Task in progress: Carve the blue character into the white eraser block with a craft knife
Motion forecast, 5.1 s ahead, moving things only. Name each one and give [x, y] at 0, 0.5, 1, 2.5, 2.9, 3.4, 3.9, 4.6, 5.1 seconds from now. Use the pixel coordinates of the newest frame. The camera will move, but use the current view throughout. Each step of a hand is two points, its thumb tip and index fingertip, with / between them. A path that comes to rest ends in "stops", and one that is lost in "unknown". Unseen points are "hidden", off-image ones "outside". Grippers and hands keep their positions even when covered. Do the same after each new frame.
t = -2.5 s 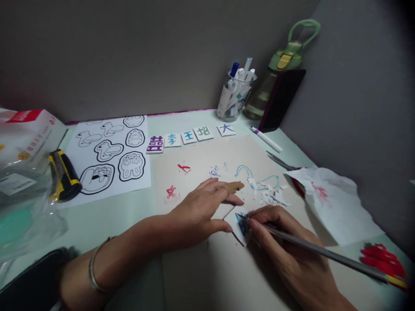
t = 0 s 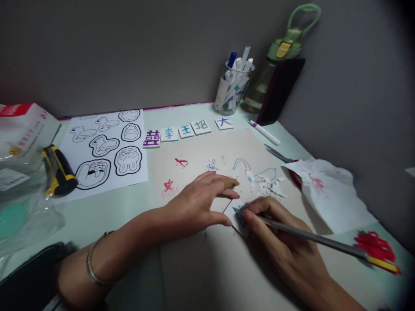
silver pen-style craft knife: [303, 233] [304, 234] [307, 235] [312, 235] [312, 236] [314, 233] [311, 227] [316, 236] [316, 238]
right hand: [248, 209]/[250, 223] [248, 211]/[250, 226] [250, 212]/[253, 228] [253, 215]/[256, 233] [253, 216]/[257, 234] [256, 216]/[259, 234] [255, 212]/[258, 230] [255, 215]/[257, 229] [255, 215]/[259, 233]

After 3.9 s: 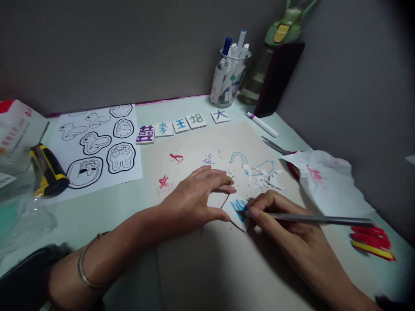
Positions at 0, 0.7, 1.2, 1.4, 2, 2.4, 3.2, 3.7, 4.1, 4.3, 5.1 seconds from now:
silver pen-style craft knife: [309, 219] [313, 228] [313, 229] [313, 228] [316, 233] [318, 236] [322, 241] [326, 247] [329, 251] [331, 261] [300, 272]
left hand: [232, 220]/[235, 190] [232, 220]/[235, 190] [232, 220]/[235, 189] [231, 220]/[234, 188] [231, 220]/[234, 190] [231, 220]/[235, 190] [231, 219]/[234, 190] [231, 218]/[235, 191] [230, 217]/[235, 191] [230, 216]/[237, 191] [240, 228]/[241, 185]
right hand: [251, 205]/[255, 223] [251, 208]/[254, 223] [251, 209]/[256, 226] [253, 210]/[257, 227] [254, 212]/[260, 230] [254, 215]/[260, 231] [256, 218]/[262, 237] [258, 223]/[264, 241] [258, 224]/[265, 243] [258, 228]/[259, 244] [257, 234]/[250, 244]

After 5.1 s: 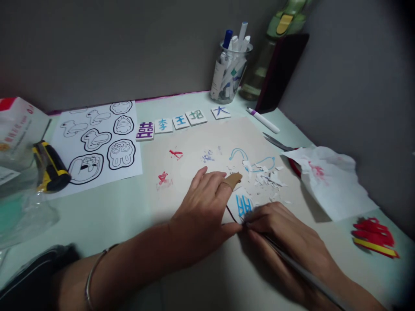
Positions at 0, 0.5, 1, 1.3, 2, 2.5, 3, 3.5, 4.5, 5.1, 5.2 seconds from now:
white eraser block with blue character: [243, 206] [245, 206] [244, 207] [244, 207] [245, 207] [246, 206] [249, 210] [247, 212] [241, 221] [242, 225] [243, 225]
silver pen-style craft knife: [298, 268] [319, 269] [326, 265] [326, 270] [317, 272] [320, 272] [343, 266] [346, 272] [357, 268] [346, 274] [347, 276]
left hand: [239, 224]/[240, 181] [236, 222]/[241, 187] [237, 223]/[240, 190] [237, 223]/[241, 191] [236, 221]/[240, 192] [238, 220]/[243, 193] [227, 214]/[262, 190] [234, 218]/[256, 194] [237, 245]/[259, 205] [239, 235]/[264, 208] [239, 236]/[262, 208]
right hand: [255, 230]/[248, 240] [257, 228]/[256, 239] [256, 224]/[261, 239] [258, 228]/[258, 242] [262, 237]/[265, 256] [263, 235]/[254, 244] [268, 227]/[269, 240] [273, 230]/[272, 245] [274, 228]/[277, 243] [271, 230]/[273, 245] [272, 229]/[273, 244]

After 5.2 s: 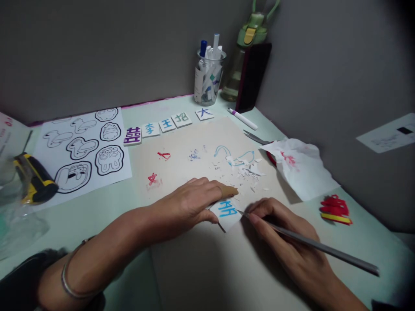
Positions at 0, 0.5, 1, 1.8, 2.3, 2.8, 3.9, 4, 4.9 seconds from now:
white eraser block with blue character: [226, 213] [227, 213] [228, 216] [233, 222] [234, 223] [236, 225] [238, 227] [238, 227] [238, 233]
silver pen-style craft knife: [309, 241] [310, 246] [313, 248] [314, 252] [315, 256] [313, 258] [317, 261] stops
left hand: [224, 222]/[242, 195] [224, 221]/[240, 195] [229, 229]/[235, 197] [229, 244]/[240, 201] [227, 239]/[236, 202] [233, 240]/[233, 205] [244, 246]/[233, 208] [245, 246]/[233, 208] [232, 239]/[256, 201]
right hand: [252, 213]/[254, 227] [253, 217]/[255, 230] [255, 217]/[259, 234] [257, 218]/[260, 235] [257, 220]/[260, 234] [259, 221]/[261, 237] [261, 223]/[261, 239] [261, 223]/[261, 238] [259, 226]/[260, 239]

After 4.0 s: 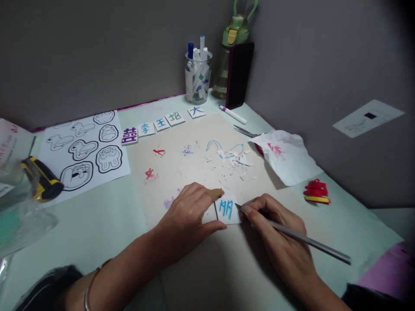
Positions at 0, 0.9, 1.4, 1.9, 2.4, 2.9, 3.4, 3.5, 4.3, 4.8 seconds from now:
silver pen-style craft knife: [293, 233] [293, 233] [291, 233] [292, 232] [294, 236] [296, 240] [298, 245] [299, 246] [304, 256] [305, 262]
left hand: [233, 226]/[223, 195] [223, 222]/[242, 187] [223, 220]/[239, 187] [225, 221]/[237, 190] [225, 221]/[236, 191] stops
right hand: [247, 205]/[248, 219] [246, 208]/[247, 220] [244, 208]/[245, 219] [245, 208]/[245, 220] [245, 212]/[244, 222] [246, 215]/[247, 226] [247, 217]/[249, 230] [248, 218]/[250, 231] [249, 223]/[252, 238] [250, 227]/[254, 243]

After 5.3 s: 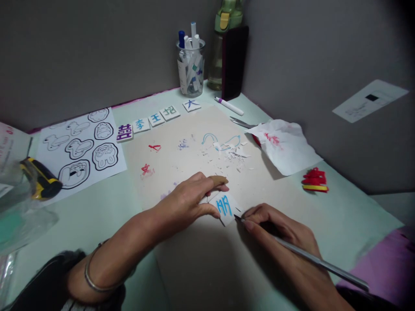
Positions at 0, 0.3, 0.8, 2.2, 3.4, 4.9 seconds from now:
white eraser block with blue character: [224, 207] [224, 207] [224, 209] [237, 221] [236, 223] [228, 216]
silver pen-style craft knife: [302, 251] [303, 253] [302, 258] [286, 270] [284, 266] [292, 269]
left hand: [222, 211]/[229, 183] [222, 214]/[227, 183] [222, 218]/[221, 186] [231, 216]/[248, 207] [227, 211]/[258, 207] [228, 200]/[241, 208]
right hand: [247, 218]/[250, 233] [248, 219]/[249, 232] [248, 220]/[249, 233] [247, 226]/[248, 239] [248, 224]/[250, 241] [252, 225]/[251, 241]

